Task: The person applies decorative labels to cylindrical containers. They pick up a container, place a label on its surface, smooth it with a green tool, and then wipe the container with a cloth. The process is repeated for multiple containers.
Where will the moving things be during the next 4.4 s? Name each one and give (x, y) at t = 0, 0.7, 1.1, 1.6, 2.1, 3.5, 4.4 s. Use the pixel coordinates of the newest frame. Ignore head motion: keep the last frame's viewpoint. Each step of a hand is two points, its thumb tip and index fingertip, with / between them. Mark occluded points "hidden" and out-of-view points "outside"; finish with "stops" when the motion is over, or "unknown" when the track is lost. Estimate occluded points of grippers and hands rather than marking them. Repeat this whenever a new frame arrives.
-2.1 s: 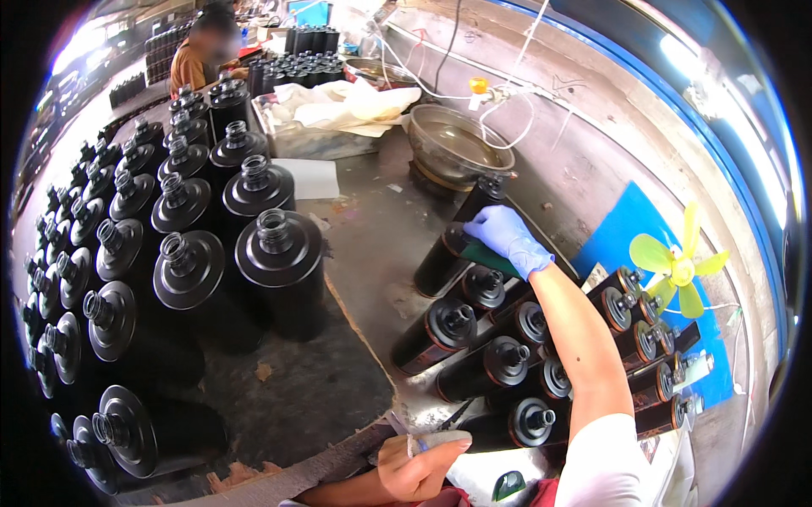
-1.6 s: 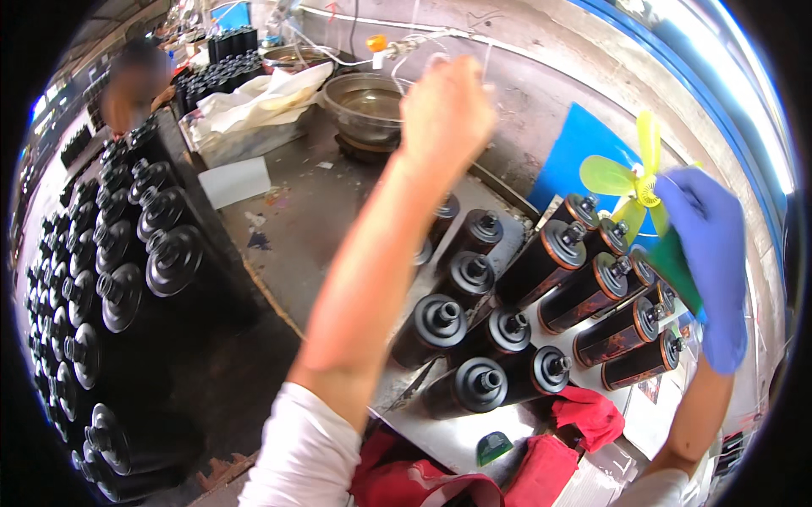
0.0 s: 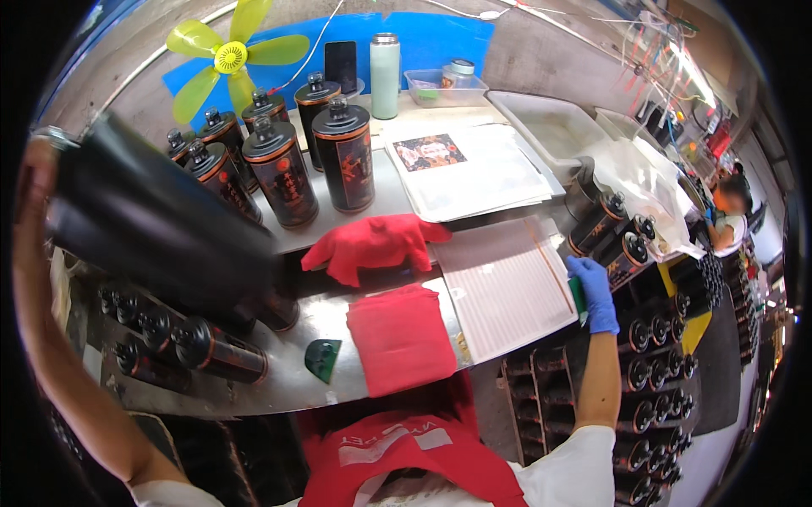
black cylindrical bottle: (159, 222) (397, 306) (399, 296) (399, 294) (388, 269) (388, 269) (397, 294)
green scraper card: (576, 297) (484, 173) (475, 152) (529, 217) (468, 308) (453, 287) (472, 357)
decorative printed label: (429, 152) (441, 140) (424, 126) (353, 113) (391, 303) (386, 265) (379, 283)
left hand: (93, 176)/(97, 172) (385, 233)/(384, 238) (381, 232)/(376, 223) (416, 323)/(366, 274) (383, 307)/(382, 295) (368, 270)/(366, 267) (403, 296)/(402, 260)
right hand: (575, 261)/(575, 270) (460, 158)/(471, 137) (453, 132)/(458, 132) (492, 188)/(483, 173) (420, 299)/(401, 283) (423, 257)/(424, 259) (439, 334)/(442, 335)

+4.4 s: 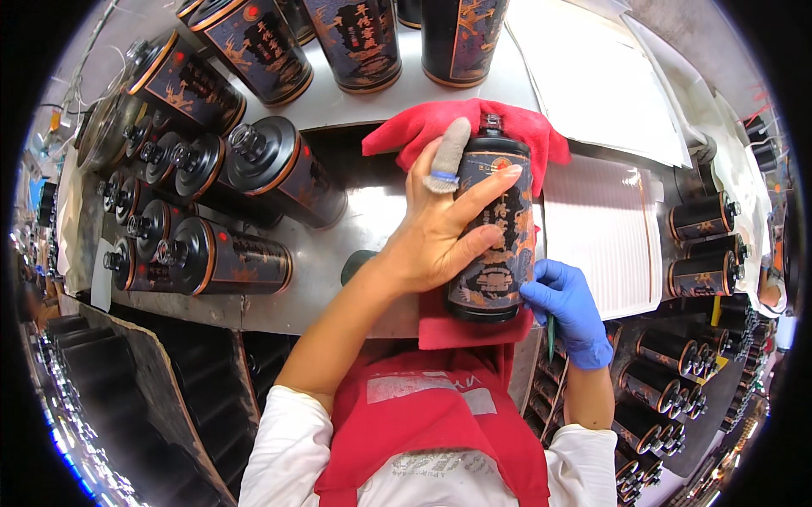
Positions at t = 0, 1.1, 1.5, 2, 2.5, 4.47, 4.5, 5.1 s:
green scraper card: (551, 332) (559, 328) (541, 242) (544, 246) (542, 271) (554, 262) (556, 261) (543, 224)
left hand: (496, 230)/(507, 174) (498, 286)/(503, 209) (468, 166)/(451, 161) (471, 178)/(454, 167) (474, 195)/(459, 167) (466, 175)/(454, 168) (468, 176)/(454, 167) (468, 182)/(464, 173)
right hand: (521, 288)/(522, 287) (530, 280)/(527, 280) (525, 171)/(521, 185) (533, 175)/(519, 181) (527, 198)/(517, 192) (536, 201)/(530, 202) (537, 198)/(531, 197) (507, 175)/(507, 156)

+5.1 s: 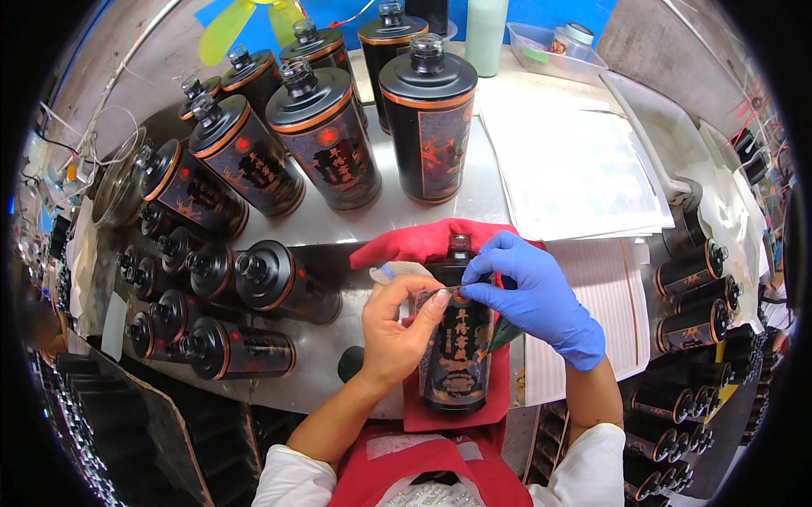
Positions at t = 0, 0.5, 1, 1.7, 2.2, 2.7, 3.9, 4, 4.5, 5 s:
green scraper card: (504, 332) (493, 332) (529, 330) (527, 357) (492, 418) (510, 413) (497, 384) (493, 396) (502, 408) (535, 370)
left hand: (440, 297)/(435, 289) (443, 290)/(432, 278) (454, 282)/(430, 270) (423, 307)/(416, 274) (433, 354)/(419, 290) (433, 348)/(413, 287) (457, 339)/(422, 276) (456, 338)/(422, 277) (460, 342)/(421, 281) (368, 375)/(346, 349)
right hand: (471, 292)/(473, 274) (472, 273)/(479, 260) (511, 266)/(506, 262) (516, 296)/(519, 270) (482, 374)/(504, 314) (499, 362)/(520, 306) (489, 348)/(510, 271) (481, 358)/(508, 275) (500, 350)/(508, 305) (527, 376)/(532, 348)

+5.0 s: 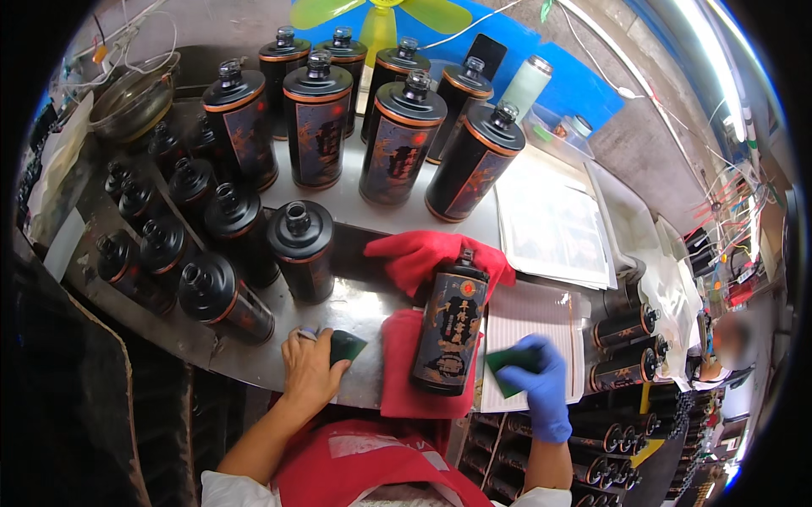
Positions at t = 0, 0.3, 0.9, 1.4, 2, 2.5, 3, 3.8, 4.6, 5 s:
green scraper card: (510, 369) (496, 252) (496, 320) (482, 339) (476, 340) (481, 339) (468, 384) (511, 285) (468, 378) (451, 377)
dark green rounded scraper: (345, 347) (363, 353) (438, 300) (441, 330) (447, 348) (399, 342) (360, 350) (344, 346) stops
left hand: (345, 362)/(331, 332) (359, 361)/(357, 336) (442, 286)/(435, 275) (432, 317)/(421, 303) (439, 338)/(428, 321) (394, 334)/(385, 323) (400, 402)/(397, 360) (401, 386)/(408, 371) (412, 391)/(397, 369) (416, 392)/(399, 367)
right hand: (502, 373)/(509, 351) (497, 269)/(493, 249) (501, 310)/(513, 291) (490, 333)/(504, 311) (486, 340)/(503, 315) (479, 337)/(493, 321) (470, 383)/(475, 369) (499, 306)/(510, 292) (459, 395)/(467, 378) (456, 407)/(451, 391)

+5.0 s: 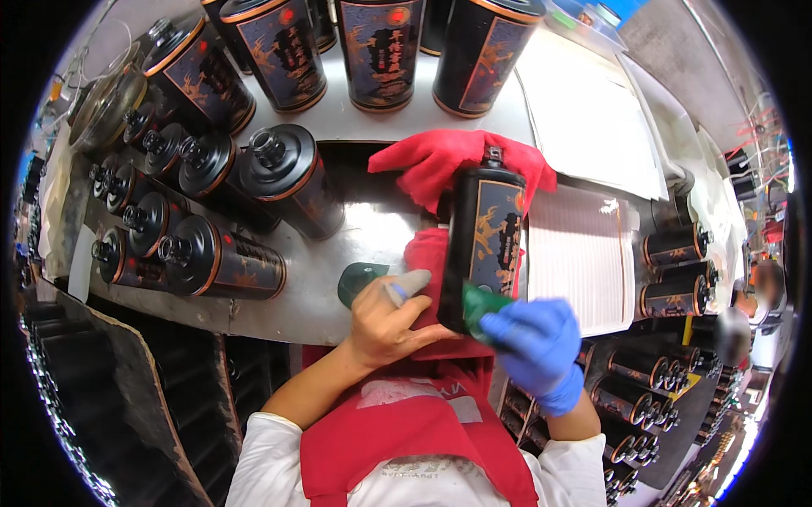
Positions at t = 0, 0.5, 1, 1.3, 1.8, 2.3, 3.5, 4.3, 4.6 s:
green scraper card: (483, 311) (499, 308) (533, 209) (513, 172) (569, 281) (590, 340) (633, 297) (599, 303) (571, 261)
thin copper decal strip: (623, 260) (623, 260) (623, 260) (623, 260) (623, 260) (623, 260) (607, 243) (528, 237) (503, 188)
left hand: (446, 327)/(423, 300) (452, 331)/(448, 280) (450, 342)/(461, 305) (449, 354)/(457, 322) (432, 359)/(430, 338) (446, 342)/(436, 271) (451, 328)/(433, 243) (482, 237)/(482, 229) (462, 185)/(461, 183)
right hand: (492, 346)/(483, 331) (506, 311)/(510, 284) (542, 211)/(552, 187) (526, 186)/(522, 164) (514, 179)/(494, 151) (610, 319)/(602, 327) (618, 253)/(612, 249) (563, 248)/(557, 245) (539, 200)/(536, 207)

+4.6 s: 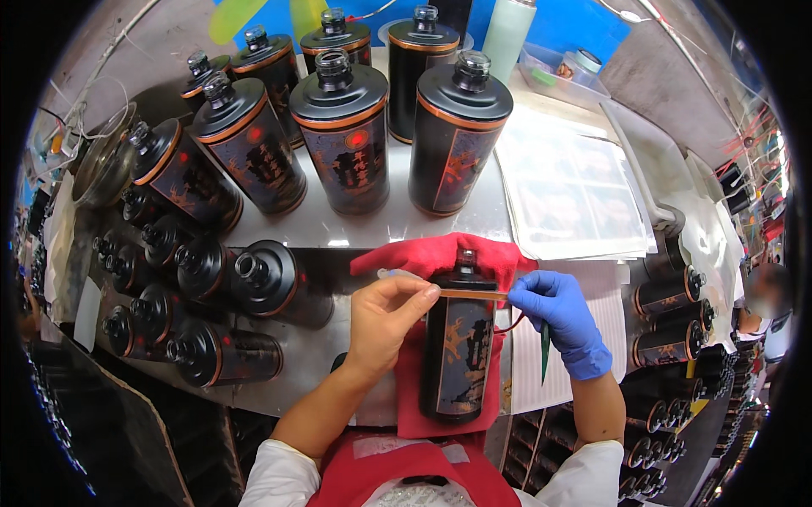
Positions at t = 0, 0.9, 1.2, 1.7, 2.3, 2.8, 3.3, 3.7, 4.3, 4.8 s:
black cylindrical bottle: (461, 345) (461, 345) (461, 345) (461, 345) (442, 342) (437, 336) (443, 343) stops
green scraper card: (544, 351) (540, 339) (540, 338) (535, 335) (548, 330) (561, 334) (531, 339) (526, 342) (522, 343) (540, 333)
decorative printed label: (467, 352) (467, 352) (467, 352) (467, 352) (441, 349) (431, 334) hidden hidden hidden (470, 354)
thin copper decal strip: (473, 294) (475, 292) (474, 292) (475, 287) (468, 284) (474, 287) (458, 288) stops
left hand: (435, 291)/(435, 290) (436, 288)/(429, 284) (434, 282)/(422, 282) (433, 278)/(421, 284) (443, 423)/(429, 358) (452, 405)/(481, 384) (458, 433)/(459, 395) (456, 430)/(463, 378) (456, 424)/(470, 384) (455, 438)/(458, 377)
right hand: (513, 296)/(511, 300) (508, 288)/(508, 294) (508, 287)/(510, 291) (507, 284)/(510, 289) (516, 289)/(517, 294) (529, 289)/(525, 295) (496, 292)/(493, 296) (492, 292)/(489, 295) (488, 290)/(487, 295) (519, 275)/(513, 286)

